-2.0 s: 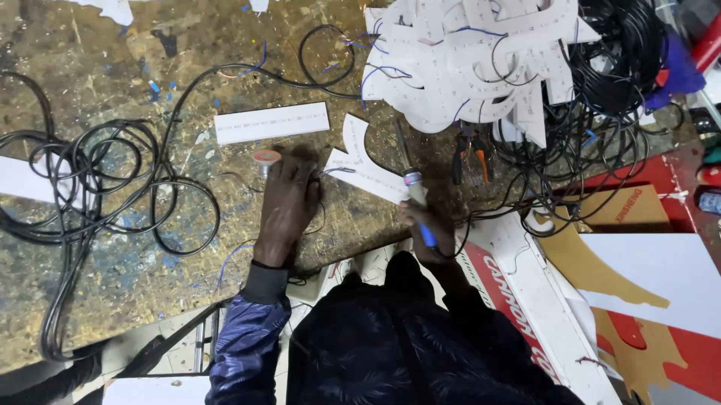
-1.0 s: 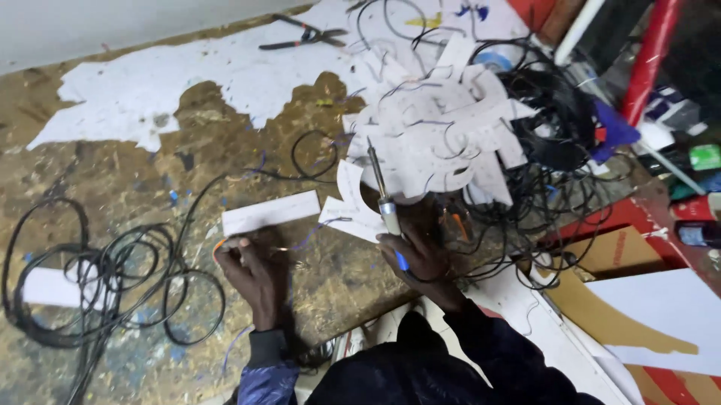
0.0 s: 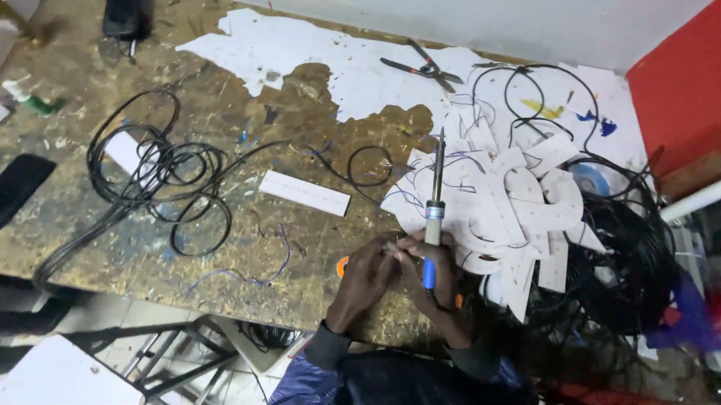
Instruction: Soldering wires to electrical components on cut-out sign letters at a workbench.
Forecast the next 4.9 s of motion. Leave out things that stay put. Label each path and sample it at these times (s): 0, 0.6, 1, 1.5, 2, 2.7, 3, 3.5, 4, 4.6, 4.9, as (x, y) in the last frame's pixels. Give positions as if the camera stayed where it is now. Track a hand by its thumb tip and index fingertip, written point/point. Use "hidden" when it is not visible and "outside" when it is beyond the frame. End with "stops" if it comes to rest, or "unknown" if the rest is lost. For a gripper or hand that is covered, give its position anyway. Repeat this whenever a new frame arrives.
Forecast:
soldering iron with blue and grey handle: (435, 214) (435, 208) (406, 205) (373, 238) (350, 215) (322, 172) (361, 212) (367, 250) (391, 261) (403, 258) (396, 259)
white rectangular letter strip: (305, 194) (305, 194) (305, 194) (305, 194) (305, 194) (299, 193) (331, 233) (346, 253) (354, 256) (364, 254) (364, 254)
orange solder spool: (344, 268) (344, 268) (344, 268) (344, 268) (344, 268) (317, 276) (338, 305) (331, 292) hidden hidden hidden
left hand: (395, 255)/(393, 249) (387, 259)/(388, 259) (372, 261)/(377, 262) (331, 275)/(331, 284) (281, 254)/(290, 249) (272, 266)/(278, 264) (301, 274)/(305, 267) (296, 251)/(297, 248) (315, 260)/(316, 258) (326, 255)/(328, 249) (323, 258)/(329, 249)
right hand: (398, 251)/(414, 247) (400, 253)/(420, 237) (367, 260)/(391, 239) (339, 262)/(352, 257) (324, 251)/(332, 248) (308, 208)/(310, 198) (342, 251)/(345, 240) (361, 279)/(360, 266) (414, 272)/(410, 267) (427, 268)/(420, 261) (422, 269)/(413, 262)

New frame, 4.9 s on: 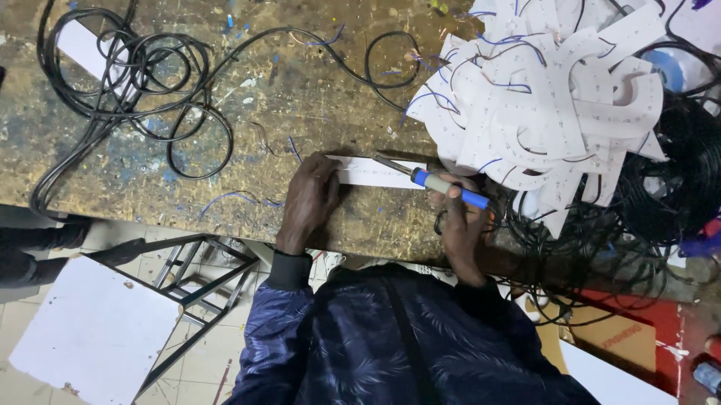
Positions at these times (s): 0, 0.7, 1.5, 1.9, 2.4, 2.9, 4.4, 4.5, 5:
soldering iron with blue and grey handle: (424, 178) (410, 180) (415, 181) (406, 183) stops
left hand: (340, 178)/(345, 167) (332, 178)/(335, 171) (333, 184)/(328, 181) (335, 182)/(329, 178) stops
right hand: (454, 189)/(442, 180) (439, 189)/(430, 178) (450, 186)/(436, 180) (439, 188)/(427, 184) stops

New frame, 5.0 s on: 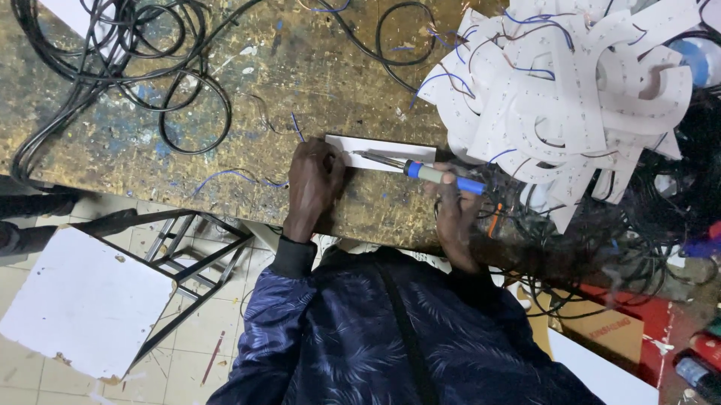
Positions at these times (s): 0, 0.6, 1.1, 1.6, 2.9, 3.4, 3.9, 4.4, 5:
soldering iron with blue and grey handle: (416, 170) (415, 168) (418, 168) (428, 165) (451, 183) (426, 186) (414, 179) stops
thin brown wire: (265, 109) (265, 109) (265, 109) (265, 109) (323, 132) (319, 118) stops
left hand: (342, 160)/(336, 158) (342, 161)/(336, 159) (342, 159)/(336, 155) (344, 176)/(340, 180) (332, 162)/(333, 147) (351, 158)/(354, 149) (343, 151)/(349, 148) (350, 151)/(352, 147) (346, 151)/(355, 138)
right hand: (446, 175)/(438, 174) (447, 174)/(438, 167) (449, 175)/(438, 169) (466, 177)/(453, 168) (484, 206)/(475, 190) (452, 203)/(453, 190) (445, 195)/(436, 181) stops

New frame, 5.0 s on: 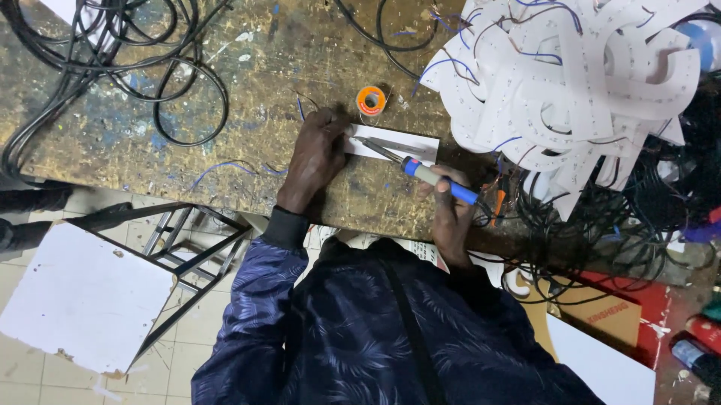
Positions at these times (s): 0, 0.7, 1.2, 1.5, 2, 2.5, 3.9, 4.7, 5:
soldering iron with blue and grey handle: (413, 168) (425, 165) (492, 145) (497, 131) (463, 153) (444, 156) (468, 149) (467, 98) (470, 99)
thin brown wire: (314, 104) (315, 105) (315, 104) hidden hidden hidden (338, 129) stops
thin blue wire: (254, 170) (254, 170) (254, 170) (254, 170) (254, 170) (254, 170) (351, 115) (377, 53) (372, 56)
left hand: (346, 141)/(355, 128) (349, 143)/(358, 131) (349, 146)/(358, 133) (352, 143)/(360, 131) (348, 148)/(357, 133) (352, 151)/(360, 128) (344, 114)/(349, 113) (384, 54)/(386, 52) (387, 73)/(383, 62)
right hand: (444, 184)/(436, 169) (456, 182)/(446, 166) (547, 157)/(516, 166) (523, 151)/(524, 144) (493, 170)/(484, 161) (476, 177)/(469, 161) (496, 174)/(489, 163) (499, 115)/(491, 105) (502, 117)/(495, 106)

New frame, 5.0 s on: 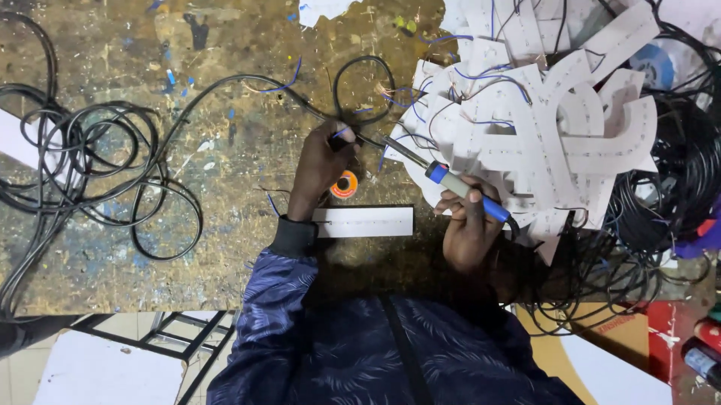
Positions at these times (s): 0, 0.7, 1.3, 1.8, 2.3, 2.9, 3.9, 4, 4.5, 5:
soldering iron with blue and grey handle: (440, 174) (439, 175) (438, 176) (437, 177) (422, 185) (411, 188) stops
thin blue wire: (340, 132) (336, 139) (321, 136) (317, 136) (322, 144) (331, 155) stops
left hand: (358, 148)/(352, 137) (347, 146)/(355, 135) (342, 158)/(330, 127) (314, 151)/(321, 134) (316, 154)/(317, 151) (326, 160)/(327, 158) stops
right hand: (475, 192)/(467, 177) (471, 191)/(461, 177) (468, 190)/(461, 177) (469, 192)/(460, 178) (456, 196)/(446, 181) (441, 202)/(433, 185) (432, 204)/(424, 187) (433, 204)/(425, 186) (432, 204)/(424, 187) (438, 205)/(429, 186)

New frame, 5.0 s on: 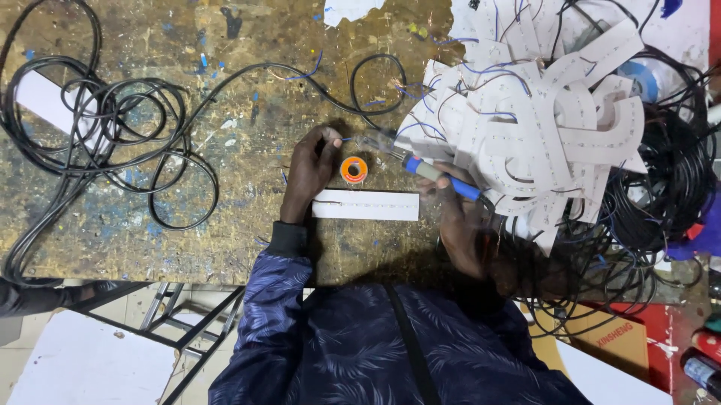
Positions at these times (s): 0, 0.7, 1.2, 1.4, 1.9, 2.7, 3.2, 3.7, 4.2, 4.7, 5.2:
soldering iron with blue and grey handle: (416, 165) (464, 157) (434, 166) (435, 189) (414, 217) (404, 222) (406, 221) (408, 220) (413, 218) stops
thin blue wire: (342, 139) (307, 159) (295, 190) (308, 203) (292, 191) (291, 191) (292, 192) (291, 189) stops
left hand: (339, 138)/(340, 138) (298, 157)/(303, 157) (287, 189)/(289, 191) (313, 205)/(316, 203) (341, 220)/(339, 206) (333, 215)/(336, 207) (331, 212)/(337, 208) (336, 220)/(337, 207) stops
right hand: (442, 178)/(434, 164) (507, 168)/(492, 154) (471, 178)/(464, 165) (466, 197)/(464, 185) (440, 225)/(434, 212) (431, 229)/(424, 218) (434, 228)/(427, 217) (438, 225)/(428, 214) (442, 223)/(433, 213) stops

